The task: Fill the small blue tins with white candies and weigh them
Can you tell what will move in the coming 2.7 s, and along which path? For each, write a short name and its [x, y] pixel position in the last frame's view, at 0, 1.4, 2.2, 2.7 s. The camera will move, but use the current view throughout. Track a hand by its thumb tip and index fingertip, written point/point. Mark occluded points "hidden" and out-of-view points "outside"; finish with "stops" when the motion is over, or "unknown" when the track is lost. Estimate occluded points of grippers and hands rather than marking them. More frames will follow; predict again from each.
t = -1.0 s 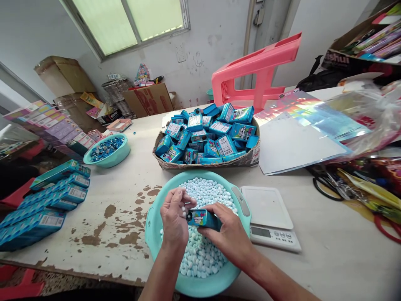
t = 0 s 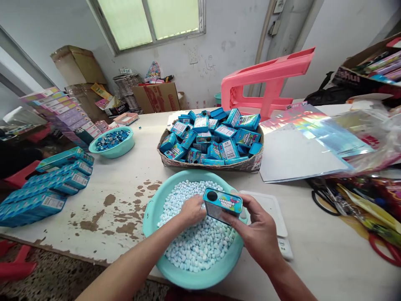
small blue candy tin: [222, 205] [203, 215] stops
right hand: [220, 209]/[226, 196] [203, 224]/[201, 211] stops

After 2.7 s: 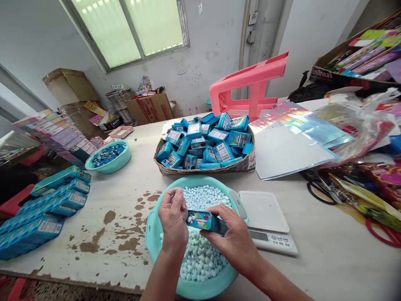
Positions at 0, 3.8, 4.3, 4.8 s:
small blue candy tin: [203, 221] hidden hidden [264, 207]

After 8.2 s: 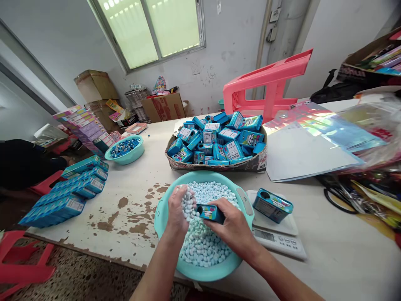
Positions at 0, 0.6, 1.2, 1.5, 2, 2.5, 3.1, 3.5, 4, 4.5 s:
small blue candy tin: [272, 206] [272, 206] [272, 206] [272, 206] [272, 206] [272, 206] [272, 206] [256, 176] [190, 191] [135, 204]
small blue candy tin: [210, 213] [207, 214] [204, 215] [205, 211] [203, 211] [270, 256] [295, 276] [309, 277] [302, 221] [281, 203]
left hand: [188, 187]/[187, 191] [183, 178]/[183, 183] [187, 180]/[185, 187] [190, 180]/[189, 187] [197, 182]/[192, 186] [199, 201]/[197, 208] [238, 204]/[234, 197] [255, 181]/[250, 168] unknown
right hand: [209, 219]/[208, 209] [201, 219]/[201, 208] [201, 219]/[200, 207] [201, 220]/[200, 210] [200, 220]/[201, 207] [271, 277]/[274, 246] [296, 286]/[298, 267] [309, 282]/[310, 262] [301, 226]/[306, 216] [326, 219]/[325, 206]

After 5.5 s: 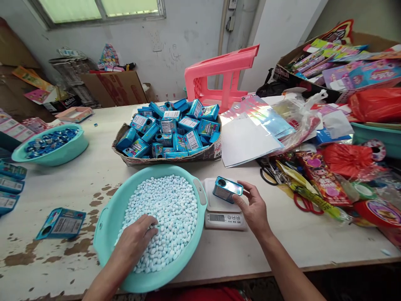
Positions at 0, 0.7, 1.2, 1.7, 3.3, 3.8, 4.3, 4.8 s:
small blue candy tin: [62, 223] [62, 223] [72, 210] [230, 185] [227, 182] [137, 207] [48, 231] [48, 231]
small blue candy tin: [228, 190] [228, 193] [241, 245] [232, 250] [232, 251] [227, 184] stops
left hand: [154, 226]/[157, 227] [161, 224]/[160, 220] [70, 200]/[57, 196] [234, 188]/[238, 175] [222, 185]/[223, 174] unknown
right hand: [234, 194]/[238, 182] [222, 194]/[229, 185] [239, 253]/[239, 236] [277, 252]/[264, 230] [233, 260]/[231, 239] [223, 186]/[227, 178] [264, 197]/[264, 193] [233, 195]/[240, 182]

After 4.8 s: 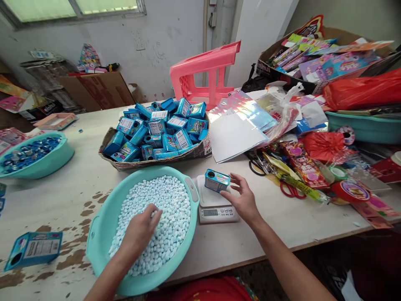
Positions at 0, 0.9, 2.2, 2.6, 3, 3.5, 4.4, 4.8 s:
small blue candy tin: [217, 181] [158, 216] [215, 187] [215, 187] [215, 187] [214, 185] [158, 201] [165, 200]
small blue candy tin: hidden hidden [133, 149] [207, 259] [228, 249] [219, 242] stops
left hand: [161, 213]/[157, 219] [124, 187]/[121, 203] [132, 141]/[122, 139] [207, 270]/[212, 240] [161, 228]/[162, 216] [159, 220]/[157, 212] [135, 200]/[145, 192] [146, 197]/[149, 193]
right hand: [223, 190]/[229, 177] [158, 225]/[157, 213] [260, 206]/[261, 197] [206, 300]/[200, 245] [224, 257]/[227, 241] [220, 196]/[227, 183] [165, 205]/[156, 201] [173, 203]/[162, 199]

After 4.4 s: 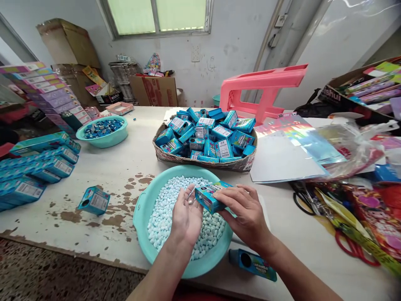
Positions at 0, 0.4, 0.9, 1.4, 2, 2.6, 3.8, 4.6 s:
small blue candy tin: [212, 197] [216, 199] [256, 195] [255, 204] [255, 204] [257, 195] [120, 178] [113, 183]
small blue candy tin: [253, 264] [253, 264] [253, 264] [253, 264] [253, 264] [253, 264] [253, 264] [222, 210]
left hand: [186, 189]/[194, 185] [195, 190]/[199, 187] [192, 196]/[196, 192] [195, 219]/[194, 210] [195, 219]/[195, 211] [194, 218]/[194, 208] [121, 174]/[113, 170] [194, 211]/[185, 203]
right hand: [219, 204]/[213, 196] [225, 204]/[219, 197] [262, 202]/[265, 192] [278, 213]/[280, 205] [290, 228]/[290, 224] [261, 204]/[265, 193] [258, 271]/[257, 243] [222, 213]/[226, 199]

